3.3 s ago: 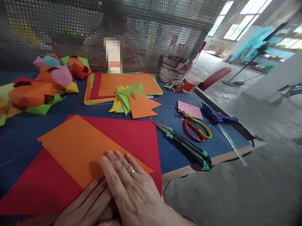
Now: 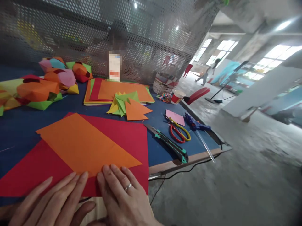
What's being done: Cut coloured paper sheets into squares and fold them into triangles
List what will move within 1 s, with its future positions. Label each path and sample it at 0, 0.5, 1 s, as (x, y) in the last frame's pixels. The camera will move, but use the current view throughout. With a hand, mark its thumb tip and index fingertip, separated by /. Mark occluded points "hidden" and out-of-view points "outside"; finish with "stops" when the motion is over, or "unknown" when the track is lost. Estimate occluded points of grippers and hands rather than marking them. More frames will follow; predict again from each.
right hand: (97, 207)/(99, 175) (141, 187)/(143, 164) (135, 171)/(133, 153)

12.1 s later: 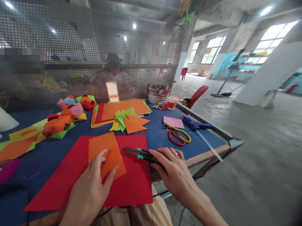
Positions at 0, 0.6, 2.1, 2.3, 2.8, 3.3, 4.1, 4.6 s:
green and black utility knife: (149, 156) (146, 172) (138, 195) (135, 194) (129, 201) (121, 203) (113, 206) (106, 209)
left hand: (112, 164)/(106, 151) (110, 167)/(120, 154) (110, 170)/(122, 159) (110, 169)/(122, 158) (111, 170)/(123, 159) stops
right hand: (155, 161)/(148, 152) (155, 175)/(146, 166) (155, 206)/(138, 187) (152, 206)/(137, 187) (148, 208)/(132, 189) (141, 212)/(127, 193) (134, 213)/(120, 194) (127, 217)/(115, 196)

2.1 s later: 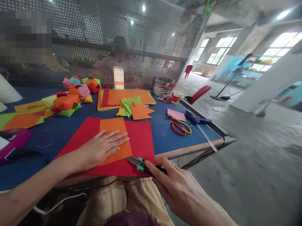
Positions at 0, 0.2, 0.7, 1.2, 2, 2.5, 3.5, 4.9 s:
green and black utility knife: (147, 167) (145, 166) (140, 170) (133, 170) (127, 172) (121, 174) (156, 143) (155, 133)
folded orange paper triangle: hidden hidden hidden hidden hidden hidden (117, 152) (138, 110)
left hand: (118, 148)/(128, 140) (118, 148)/(128, 140) (119, 148)/(129, 141) (119, 147)/(129, 140) (120, 149)/(129, 140) (120, 149)/(130, 141) (119, 141)/(123, 132) (103, 160)/(103, 155)
right hand: (159, 178)/(145, 163) (157, 177)/(144, 162) (154, 178)/(140, 164) (148, 181)/(136, 166) (141, 182)/(129, 167) (135, 183)/(124, 168) (165, 152)/(158, 138) (140, 112)/(143, 107)

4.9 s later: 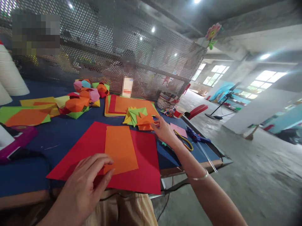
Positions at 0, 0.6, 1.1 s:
left hand: (113, 170)/(111, 164) (104, 145)/(106, 144) (98, 148)/(100, 145)
right hand: (148, 123)/(150, 119) (131, 184)/(126, 153) (127, 182)/(125, 153)

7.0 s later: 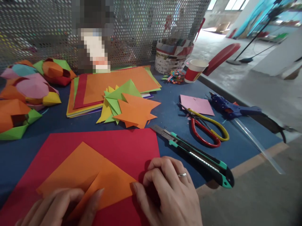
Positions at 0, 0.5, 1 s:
orange paper sheet: (87, 176) (81, 178) (85, 177)
right hand: (140, 178)/(145, 185) (140, 178)/(146, 186) (156, 182)/(145, 183)

